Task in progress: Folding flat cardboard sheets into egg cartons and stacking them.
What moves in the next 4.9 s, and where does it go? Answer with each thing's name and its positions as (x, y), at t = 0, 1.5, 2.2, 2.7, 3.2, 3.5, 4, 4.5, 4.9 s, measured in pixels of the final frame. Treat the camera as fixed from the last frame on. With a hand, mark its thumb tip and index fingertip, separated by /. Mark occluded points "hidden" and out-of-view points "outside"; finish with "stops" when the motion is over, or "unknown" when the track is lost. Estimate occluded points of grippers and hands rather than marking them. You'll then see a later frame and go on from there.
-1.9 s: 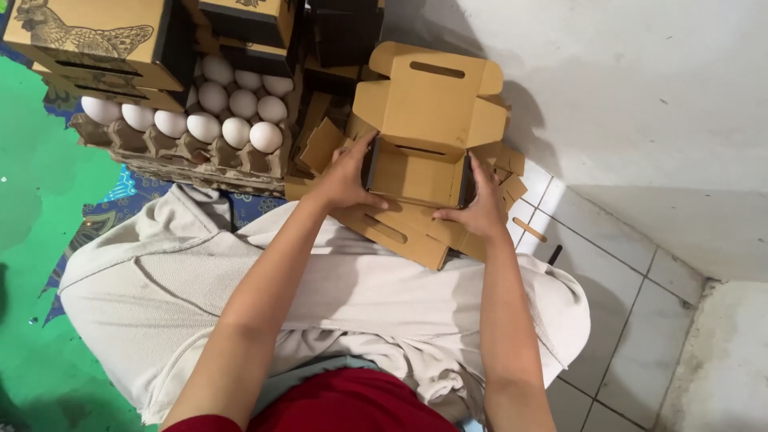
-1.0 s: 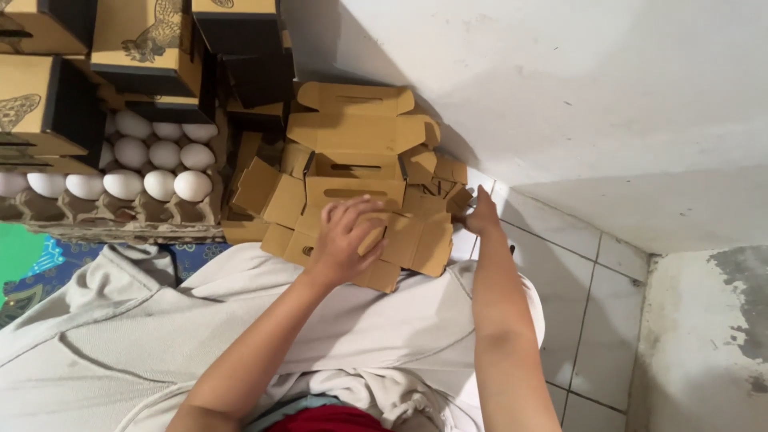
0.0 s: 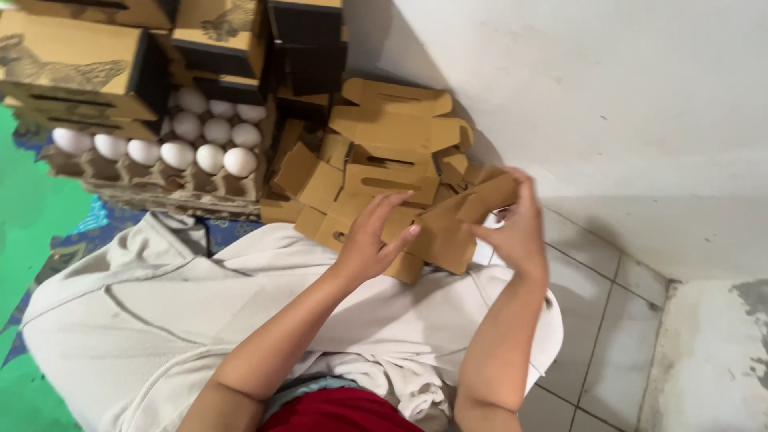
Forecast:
long slotted cardboard divider: (474, 202) (382, 207) (388, 196) (479, 137) (392, 167) (388, 172) (388, 176) stops
left hand: (416, 229)/(413, 195) (366, 204)/(357, 201) (372, 200)/(362, 192) (378, 187)/(367, 157) (365, 204)/(348, 170) (365, 206)/(343, 169) (362, 200)/(348, 167) (359, 177)/(365, 169) (354, 185)/(358, 177)
right hand: (465, 227)/(507, 163) (400, 212)/(408, 209) (412, 206)/(415, 201) (478, 186)/(485, 176) (440, 181)/(430, 173) (433, 187)/(421, 180) (432, 187)/(418, 186) (430, 185)/(421, 191) (431, 184)/(418, 181)

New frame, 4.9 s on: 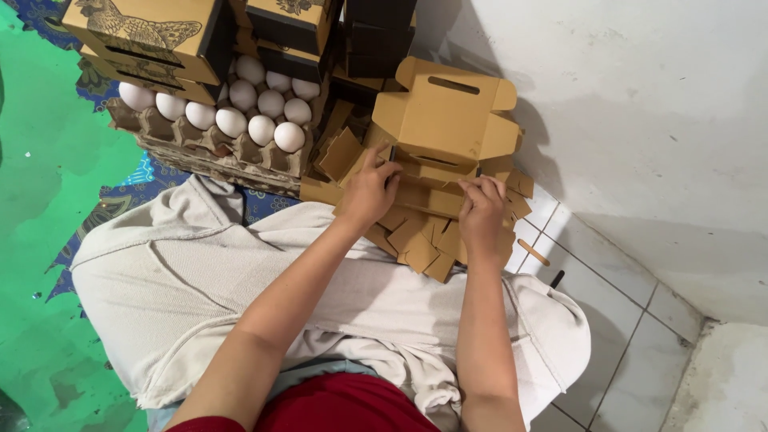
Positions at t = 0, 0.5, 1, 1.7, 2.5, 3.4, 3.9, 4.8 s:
short slotted cardboard divider: (419, 250) (419, 250) (419, 250) (417, 245) (469, 180) (448, 180) (446, 179) (439, 181)
short slotted cardboard divider: (439, 266) (439, 266) (439, 266) (439, 266) (439, 266) (439, 266) (439, 266) (412, 246)
right hand: (470, 187)/(458, 183) (470, 189)/(458, 182) (469, 189)/(458, 181) (407, 260)/(428, 240) (476, 200)/(484, 184) (450, 198)/(449, 185) (446, 202)/(447, 187) (398, 245)/(430, 249)

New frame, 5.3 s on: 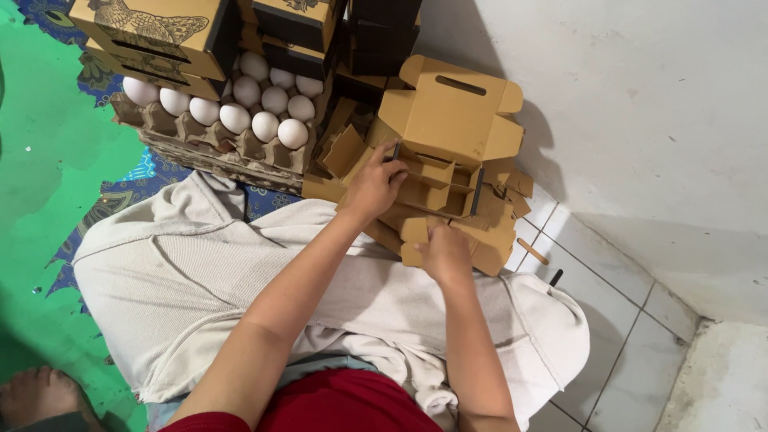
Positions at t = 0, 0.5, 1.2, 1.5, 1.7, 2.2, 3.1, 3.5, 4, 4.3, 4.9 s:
brown and black cardboard egg carton: (442, 158) (443, 148) (444, 151) (443, 153) (442, 152) (443, 156) (447, 167) (440, 183) (440, 187) (441, 185) (443, 173)
long slotted cardboard divider: (434, 180) (413, 175) (462, 185) (463, 186) (466, 187) (438, 187) stops
short slotted cardboard divider: (415, 240) (432, 178) (427, 166) (425, 165) (425, 168) (425, 184) stops
left hand: (404, 175)/(406, 170) (404, 174)/(407, 170) (405, 175)/(407, 169) (405, 175)/(406, 168) (406, 175)/(410, 162) (413, 172)/(398, 141) (408, 150)/(404, 141) (402, 179)/(399, 165) (397, 183)/(400, 169) (395, 183)/(398, 166) (397, 181)/(401, 162)
right hand: (413, 249)/(426, 246) (439, 185)/(455, 162) (422, 179)/(431, 163) (419, 179)/(429, 161) (414, 180)/(430, 160) (524, 141)/(540, 144) (506, 174)/(503, 180) (485, 198)/(487, 200) (481, 202)/(478, 202) (480, 205)/(478, 202) (421, 206)/(432, 184)

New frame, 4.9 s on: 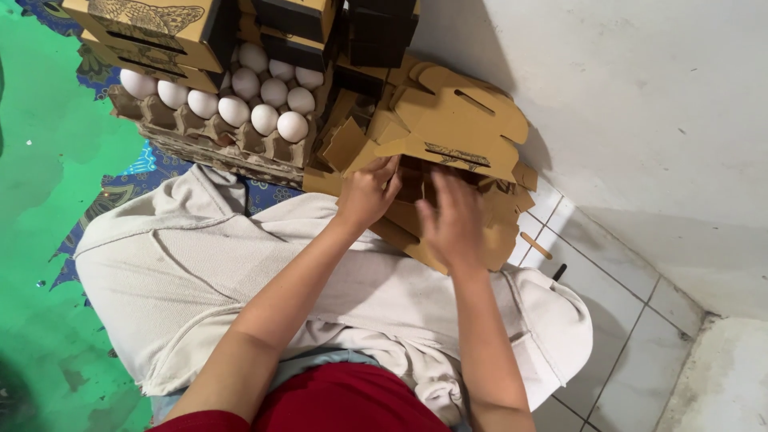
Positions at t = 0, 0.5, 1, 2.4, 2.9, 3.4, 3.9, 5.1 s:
brown and black cardboard egg carton: (444, 166) (437, 181) (437, 183) (452, 174) (449, 174) (447, 178) (445, 181) (438, 175)
left hand: (397, 174)/(402, 155) (397, 184)/(393, 184) (402, 236)/(385, 133) (409, 206)/(406, 137) (407, 198)/(405, 128) (404, 198)/(401, 137) (404, 193)/(400, 138) (398, 208)/(395, 138)
right hand: (422, 200)/(433, 177) (390, 217)/(417, 180) (515, 232)/(549, 196) (460, 215)/(498, 158) (455, 216)/(501, 153) (457, 216)/(485, 166) (465, 216)/(488, 177) (446, 207)/(476, 167)

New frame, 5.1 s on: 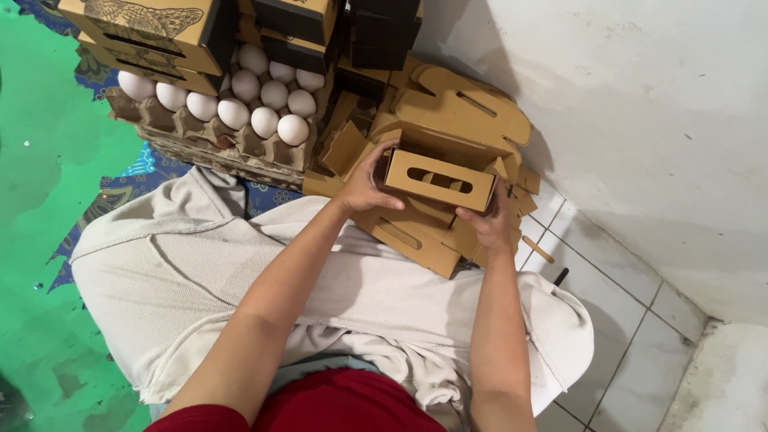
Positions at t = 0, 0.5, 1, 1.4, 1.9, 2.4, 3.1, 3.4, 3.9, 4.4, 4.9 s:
left hand: (400, 210)/(398, 140) (405, 196)/(398, 151) (408, 203)/(398, 154) (411, 204)/(401, 153) (412, 203)/(402, 151) (412, 204)/(402, 151) (414, 206)/(406, 153) (415, 206)/(404, 153) (413, 206)/(404, 155) (416, 204)/(408, 154) (419, 208)/(413, 159)
right hand: (450, 209)/(480, 170) (452, 209)/(475, 172) (502, 181)/(509, 168) (498, 181)/(497, 182) (498, 184)/(492, 187) (498, 187)/(493, 193) (498, 195)/(495, 201) (494, 201)/(492, 204) (498, 189)/(504, 187) (495, 192)/(498, 191) (454, 167)/(471, 126)

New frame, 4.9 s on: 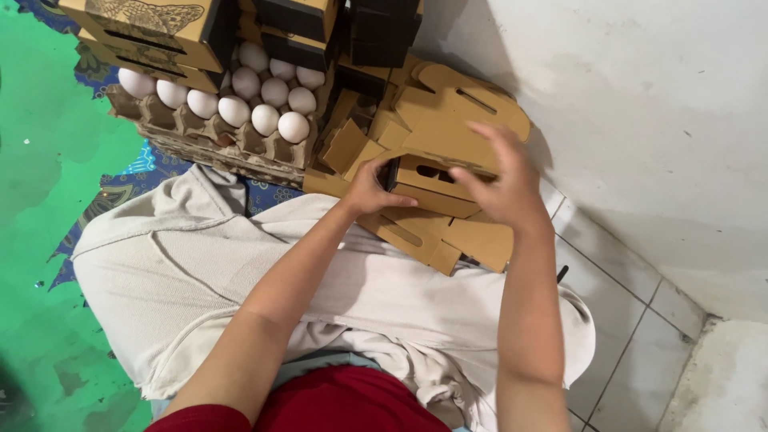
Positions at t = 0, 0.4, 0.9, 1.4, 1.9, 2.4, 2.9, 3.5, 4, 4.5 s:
left hand: (419, 205)/(412, 157) (420, 206)/(414, 156) (421, 204)/(413, 154) (418, 206)/(410, 158) (408, 185)/(395, 129) (402, 181)/(391, 133) (402, 179)/(392, 138) (402, 178)/(392, 145) (402, 177)/(394, 151) (401, 176)/(391, 154)
right hand: (454, 165)/(471, 123) (416, 155)/(396, 165) (415, 146)/(397, 157) (484, 181)/(522, 114) (450, 200)/(499, 155) (445, 198)/(481, 156) (448, 196)/(478, 162) (449, 193)/(475, 168) (449, 193)/(472, 173) (449, 193)/(471, 175)

